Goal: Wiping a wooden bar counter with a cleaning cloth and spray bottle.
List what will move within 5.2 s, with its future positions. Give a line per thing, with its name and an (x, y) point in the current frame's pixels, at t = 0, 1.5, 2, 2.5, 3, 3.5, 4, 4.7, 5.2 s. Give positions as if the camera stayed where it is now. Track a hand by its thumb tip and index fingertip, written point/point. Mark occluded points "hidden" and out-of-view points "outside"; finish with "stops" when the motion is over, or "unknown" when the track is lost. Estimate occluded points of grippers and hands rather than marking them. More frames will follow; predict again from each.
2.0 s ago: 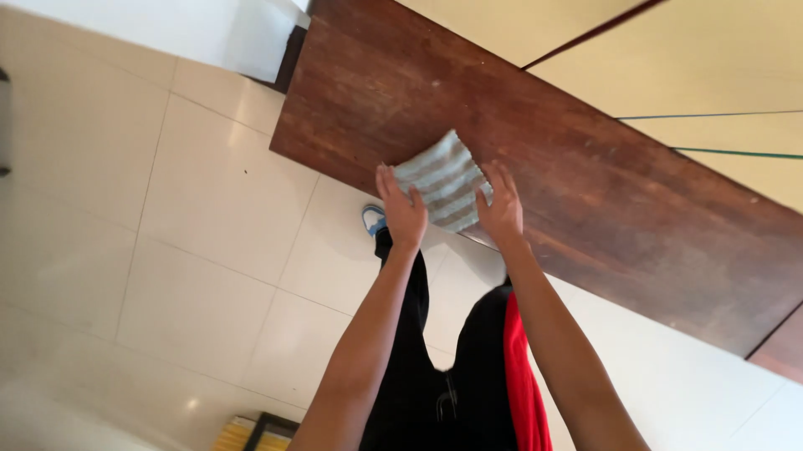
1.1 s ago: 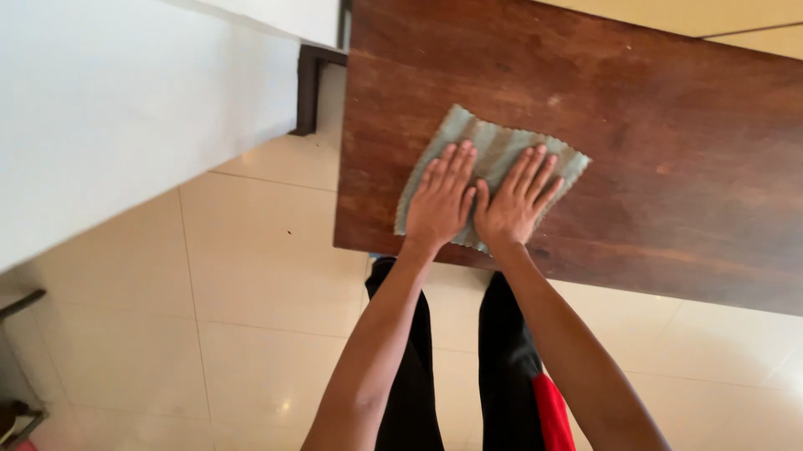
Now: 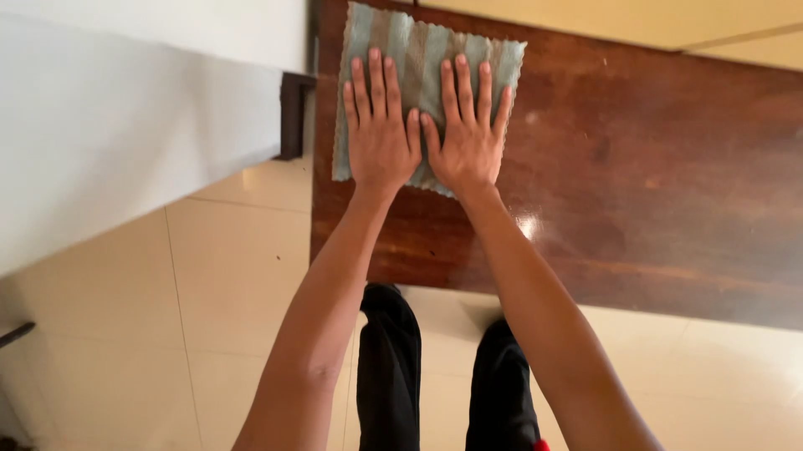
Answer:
striped grey-green cleaning cloth: (424, 100) (631, 274) (724, 150) (745, 188) (758, 273) outside outside outside outside
left hand: (414, 108)/(386, 62) (623, 294)/(619, 261) (710, 139)/(714, 93) (727, 194)/(725, 156) (747, 282)/(749, 249) outside outside outside outside
right hand: (423, 115)/(449, 65) (627, 300)/(657, 266) (726, 144)/(773, 101) (748, 189)/(799, 148) (749, 280)/(800, 252) outside outside outside outside

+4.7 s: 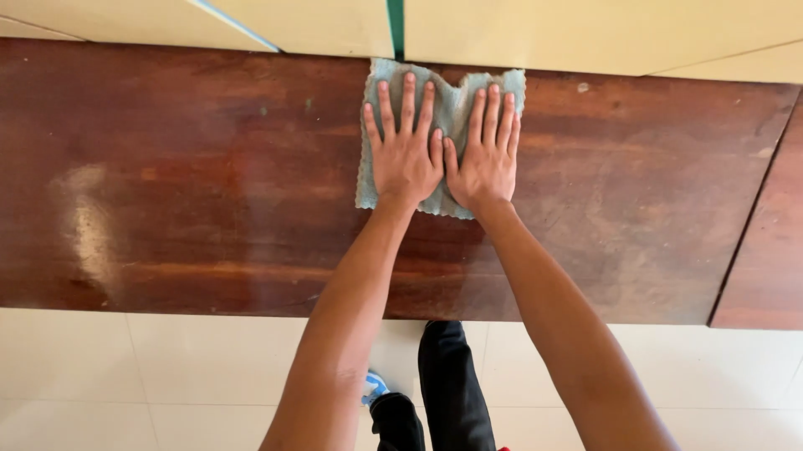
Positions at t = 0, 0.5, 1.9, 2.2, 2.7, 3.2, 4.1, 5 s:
striped grey-green cleaning cloth: (442, 140) (464, 227) (578, 247) (597, 285) (689, 157) (702, 201) outside outside
left hand: (438, 132)/(431, 85) (466, 232)/(446, 196) (582, 252)/(578, 218) (598, 308)/(600, 278) (690, 154)/(696, 114) (710, 206)/(700, 169) outside outside
right hand: (443, 142)/(481, 95) (468, 232)/(500, 194) (586, 251)/(614, 216) (599, 306)/(633, 278) (695, 151)/(759, 111) (718, 201)/(761, 164) outside outside

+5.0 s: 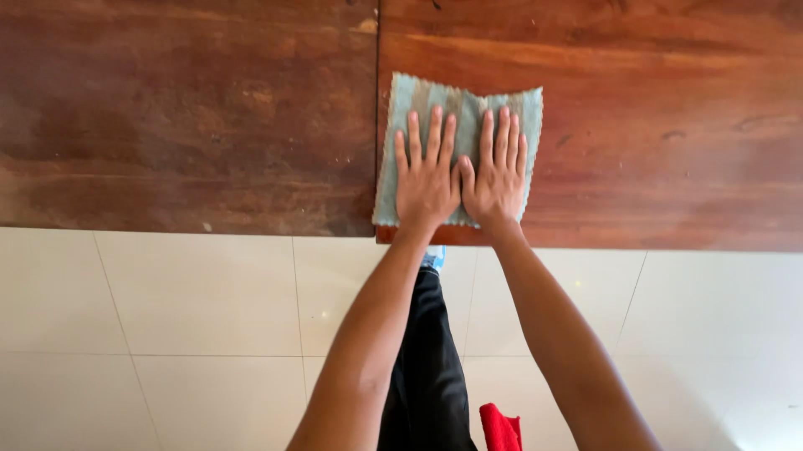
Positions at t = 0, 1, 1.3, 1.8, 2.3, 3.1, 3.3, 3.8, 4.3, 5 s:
striped grey-green cleaning cloth: (458, 155) (575, 34) (586, 124) (620, 183) (696, 46) (692, 206) (718, 185) outside (795, 169) outside
left hand: (462, 161)/(453, 117) (585, 18)/outside (592, 127)/(578, 85) (621, 185)/(623, 149) (711, 34)/outside (692, 224)/(696, 192) (723, 188)/(737, 153) outside (799, 174)/(801, 139) outside
right hand: (460, 157)/(489, 116) (592, 18)/outside (598, 126)/(624, 82) (630, 180)/(662, 145) (719, 28)/outside (696, 223)/(734, 194) (725, 187)/(771, 159) outside outside outside

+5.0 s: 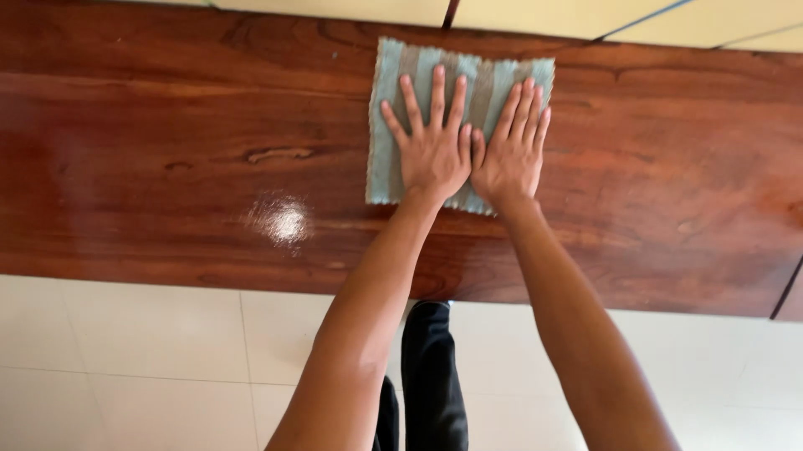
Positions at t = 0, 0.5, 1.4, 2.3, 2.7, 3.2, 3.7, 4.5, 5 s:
striped grey-green cleaning cloth: (458, 128) (476, 102) (571, 207) (631, 252) (667, 252) (763, 123) (750, 247) (759, 271) outside
left hand: (471, 125)/(459, 78) (474, 94)/(468, 48) (566, 210)/(577, 171) (627, 268)/(630, 231) (674, 261)/(690, 230) (776, 119)/(782, 72) (759, 259)/(765, 224) (769, 260)/(771, 247) outside
right hand: (475, 129)/(521, 90) (477, 107)/(516, 62) (570, 211)/(616, 178) (633, 268)/(672, 230) (668, 255)/(721, 233) (786, 111)/outside (761, 252)/outside outside outside

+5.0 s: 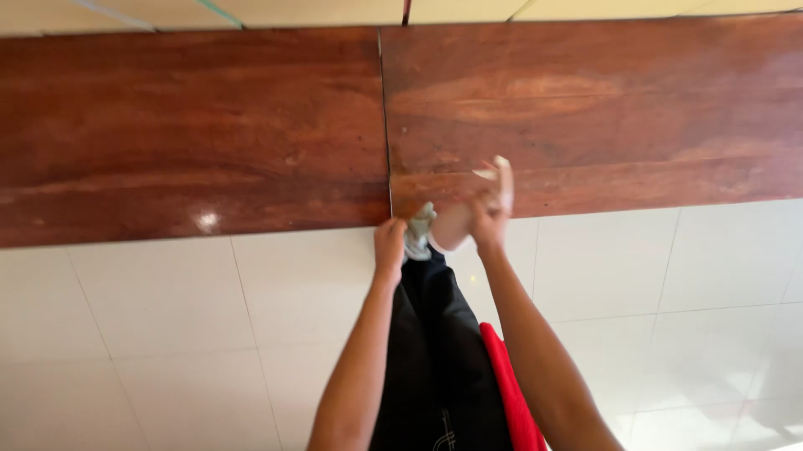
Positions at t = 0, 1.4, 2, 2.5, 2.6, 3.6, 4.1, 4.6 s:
striped grey-green cleaning cloth: (418, 233) (623, 271) (709, 263) outside outside outside outside outside
peach spray bottle with white trigger: (469, 213) (627, 222) (738, 209) outside outside outside outside outside
left hand: (406, 226)/(408, 235) (601, 212)/(567, 218) (766, 183)/(727, 204) outside outside outside outside outside
right hand: (469, 193)/(504, 157) (587, 212)/(585, 202) (721, 202)/(705, 187) outside outside outside outside outside

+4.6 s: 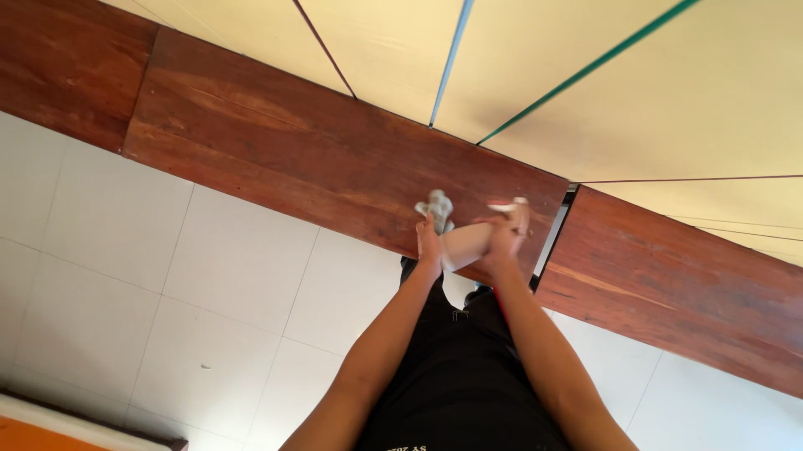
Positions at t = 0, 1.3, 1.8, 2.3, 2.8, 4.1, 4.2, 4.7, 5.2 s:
striped grey-green cleaning cloth: (435, 210) (564, 338) (610, 355) (671, 371) (631, 315) (556, 284) (557, 285) (555, 286) (618, 299)
peach spray bottle with white trigger: (479, 238) (578, 330) (644, 346) (695, 344) (641, 276) (641, 274) stops
left hand: (431, 211)/(437, 221) (575, 290)/(562, 312) (634, 316)/(617, 324) (675, 334)/(664, 343) (636, 290)/(625, 282) (559, 258)/(552, 251) (560, 258)/(553, 252) (581, 273)/(586, 271) (655, 293)/(653, 276)
right hand: (494, 217)/(487, 211) (561, 293)/(554, 291) (618, 316)/(609, 309) (679, 335)/(669, 319) (619, 280)/(635, 267) (554, 263)/(556, 234) (554, 262)/(558, 234) (578, 282)/(573, 270) (650, 270)/(647, 253)

